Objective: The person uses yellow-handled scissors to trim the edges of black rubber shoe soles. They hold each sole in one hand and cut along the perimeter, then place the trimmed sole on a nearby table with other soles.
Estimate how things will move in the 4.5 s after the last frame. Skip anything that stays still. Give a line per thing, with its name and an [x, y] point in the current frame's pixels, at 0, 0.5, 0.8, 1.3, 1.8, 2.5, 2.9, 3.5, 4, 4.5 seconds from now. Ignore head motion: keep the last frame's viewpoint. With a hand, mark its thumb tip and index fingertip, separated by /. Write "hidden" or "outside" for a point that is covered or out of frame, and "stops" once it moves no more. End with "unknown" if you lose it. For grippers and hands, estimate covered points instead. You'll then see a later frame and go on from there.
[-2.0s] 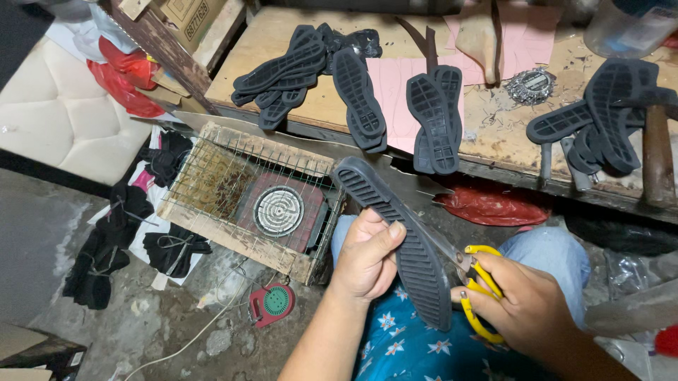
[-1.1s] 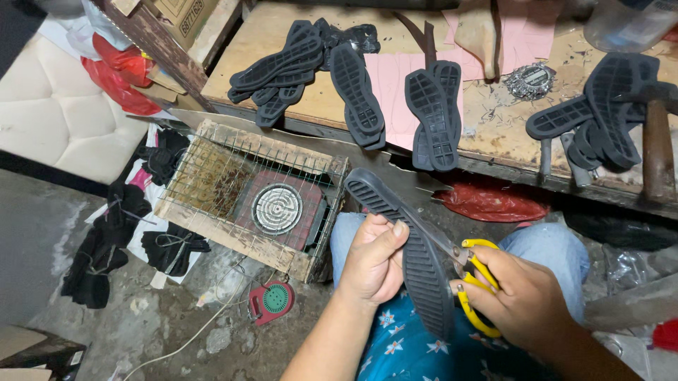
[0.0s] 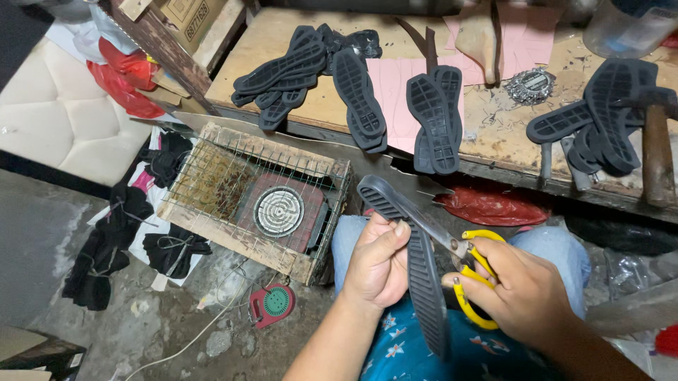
black rubber shoe sole: [420, 249] [395, 259] [392, 260] [372, 199] [392, 210] [371, 195] [373, 198] [376, 201] [377, 202] [388, 206]
yellow-handled scissors: [462, 256] [471, 255] [463, 257] [474, 251] [468, 254] [485, 250] [486, 251] [482, 246] [482, 246] [497, 245]
left hand: [402, 226]/[411, 202] [369, 208]/[383, 175] [359, 211]/[395, 182] [341, 200]/[337, 182] [407, 232]/[403, 199] [395, 232]/[406, 195] [391, 231]/[405, 197] [397, 237]/[408, 198] [400, 241]/[402, 196] [405, 232]/[402, 196]
right hand: [451, 290]/[465, 250] [466, 279]/[475, 246] [454, 285]/[463, 248] [466, 274]/[461, 249] [458, 282]/[467, 242] [470, 288]/[494, 238] [473, 292]/[498, 244] [472, 284]/[492, 236] [469, 286]/[495, 241] [484, 278]/[498, 235]

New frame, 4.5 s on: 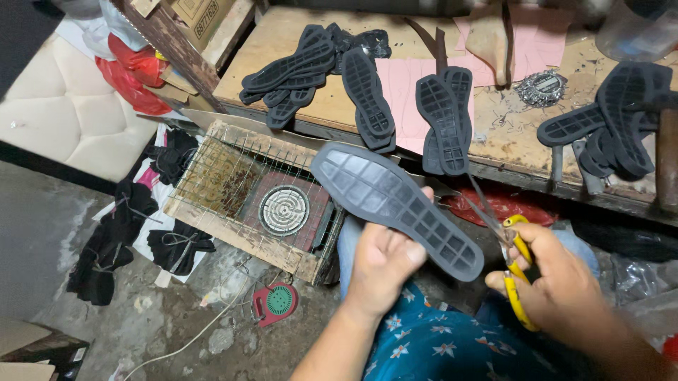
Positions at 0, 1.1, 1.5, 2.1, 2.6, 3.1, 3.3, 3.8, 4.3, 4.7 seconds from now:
black rubber shoe sole: [398, 206] [404, 226] [413, 234] [420, 241] [420, 241] [436, 261] [411, 235] [406, 259] [404, 264] [410, 268]
yellow-handled scissors: [506, 248] [476, 256] [481, 249] [481, 245] [480, 254] [473, 252] [481, 242] [500, 214] stops
left hand: [415, 233]/[412, 196] [411, 228]/[422, 205] [424, 236]/[434, 222] [431, 244]/[441, 231] [429, 243]/[443, 227] [372, 212]/[410, 171] [370, 203]/[405, 165] [378, 190]/[439, 210] [382, 189]/[441, 220] [392, 194]/[450, 231]
right hand: [493, 281]/[507, 238] [472, 283]/[489, 244] [470, 278]/[491, 242] [466, 279]/[491, 242] [477, 281]/[493, 250] [464, 280]/[457, 260] [469, 271]/[475, 238] [496, 249]/[522, 203] [508, 253]/[529, 211] [505, 254]/[529, 205]

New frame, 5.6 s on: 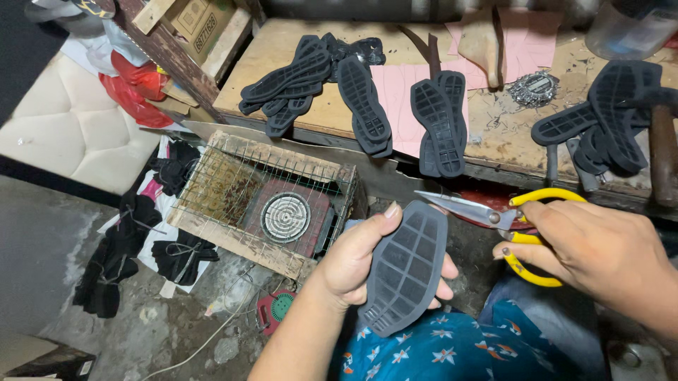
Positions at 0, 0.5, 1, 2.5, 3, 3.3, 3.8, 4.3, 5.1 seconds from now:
black rubber shoe sole: [405, 275] [449, 271] [400, 233] [402, 235] [399, 232] stops
yellow-handled scissors: [503, 221] [498, 211] [489, 224] [495, 236] [490, 242] [481, 243] [485, 248] [483, 248] [479, 250]
left hand: [392, 206]/[444, 228] [443, 245]/[434, 244] [404, 236]/[409, 197] [427, 249]/[404, 189] [390, 221]/[373, 173] [398, 224]/[400, 208] [389, 219]/[390, 203] stops
right hand: [508, 255]/[528, 213] [481, 249]/[482, 228] [476, 259]/[481, 221] [479, 274]/[478, 236] [474, 277]/[475, 245] [478, 288]/[482, 238] [487, 291]/[501, 244] [488, 292]/[497, 240] [481, 290]/[492, 244]

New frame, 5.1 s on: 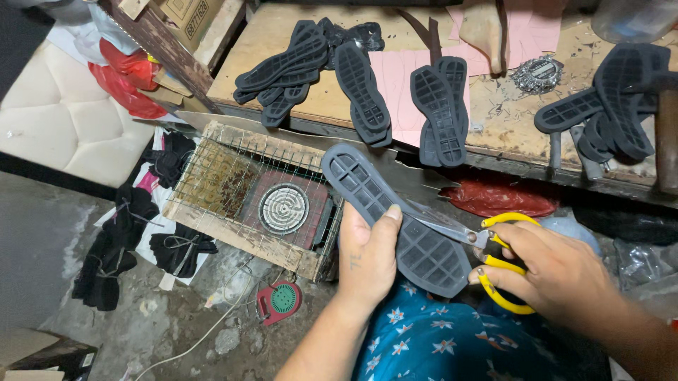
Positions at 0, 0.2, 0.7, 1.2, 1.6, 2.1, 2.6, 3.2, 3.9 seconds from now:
black rubber shoe sole: [396, 222] [396, 224] [398, 227] [401, 226] [410, 247] [422, 251] [411, 231] [392, 205] [393, 199]
yellow-handled scissors: [481, 241] [477, 240] [476, 241] [476, 246] [471, 259] [477, 254] [472, 244] [470, 254] [477, 250]
left hand: [394, 211]/[394, 196] [397, 216]/[395, 199] [400, 220]/[397, 203] [401, 225]/[394, 192] [351, 210]/[398, 179] [356, 206]/[417, 187] [432, 261]/[400, 199] [447, 243]/[413, 201] [426, 228]/[416, 210]
right hand: [482, 281]/[494, 235] [477, 279]/[490, 235] [476, 280]/[490, 235] [479, 280]/[489, 235] [465, 287]/[466, 264] [468, 287]/[466, 258] [468, 275]/[462, 248] [467, 282]/[459, 258] [473, 281]/[468, 254]

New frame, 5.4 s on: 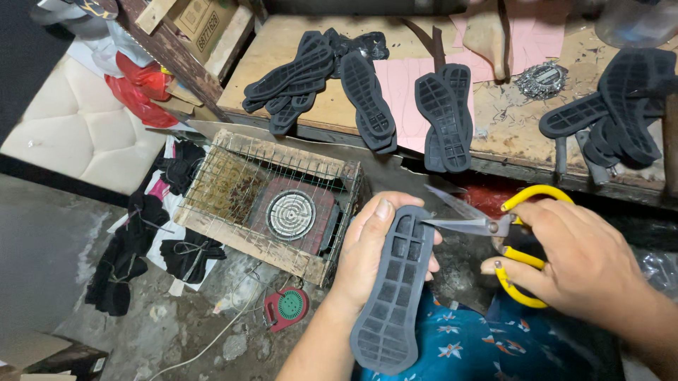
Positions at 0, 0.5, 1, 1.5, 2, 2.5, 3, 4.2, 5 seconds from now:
black rubber shoe sole: [395, 289] [394, 294] [403, 273] [400, 208] [344, 234] [343, 223] [350, 224] [336, 217] [348, 217]
yellow-handled scissors: [501, 228] [501, 233] [515, 220] [523, 194] [478, 237] [458, 248] [451, 247] [490, 267] [504, 270]
left hand: [383, 202]/[420, 207] [389, 204]/[423, 217] [414, 220]/[414, 190] [453, 253]/[426, 232] [390, 240]/[391, 216] [352, 225]/[358, 203] [351, 227]/[357, 204] [373, 246]/[362, 205] [366, 236]/[371, 183]
right hand: [495, 268]/[519, 215] [500, 273]/[521, 224] [500, 258]/[504, 219] [473, 235]/[487, 196] [460, 265]/[462, 219] [449, 292]/[470, 237] [435, 290]/[457, 236] [493, 313]/[504, 257] [507, 313]/[512, 258]

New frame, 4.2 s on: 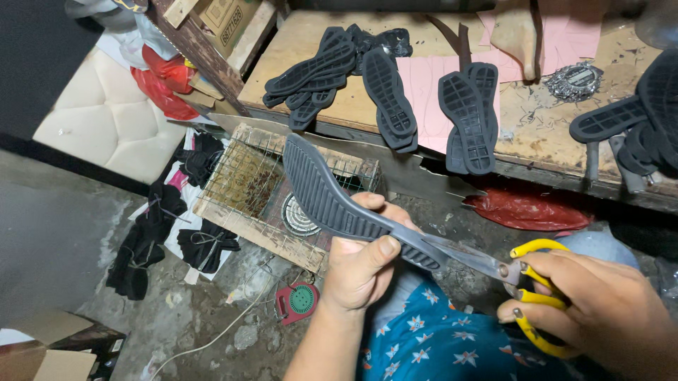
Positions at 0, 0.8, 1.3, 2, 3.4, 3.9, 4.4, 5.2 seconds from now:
black rubber shoe sole: [355, 216] [367, 216] [369, 213] [382, 213] [396, 226] [406, 232] [419, 237] [419, 234]
yellow-handled scissors: [511, 274] [525, 278] [509, 274] [510, 280] [506, 282] [515, 276] [492, 306] [499, 305]
left hand: [392, 247]/[382, 205] [386, 237]/[392, 183] [409, 243]/[395, 197] [400, 236]/[398, 206] [404, 239]/[406, 212] [402, 237]/[410, 216] [416, 240]/[427, 228] [415, 237]/[425, 219]
right hand: [512, 322]/[526, 265] [527, 322]/[534, 266] [516, 323]/[529, 266] [518, 322]/[525, 274] [501, 324]/[513, 274] [506, 310]/[503, 271] [491, 335]/[480, 309] [507, 329]/[488, 305]

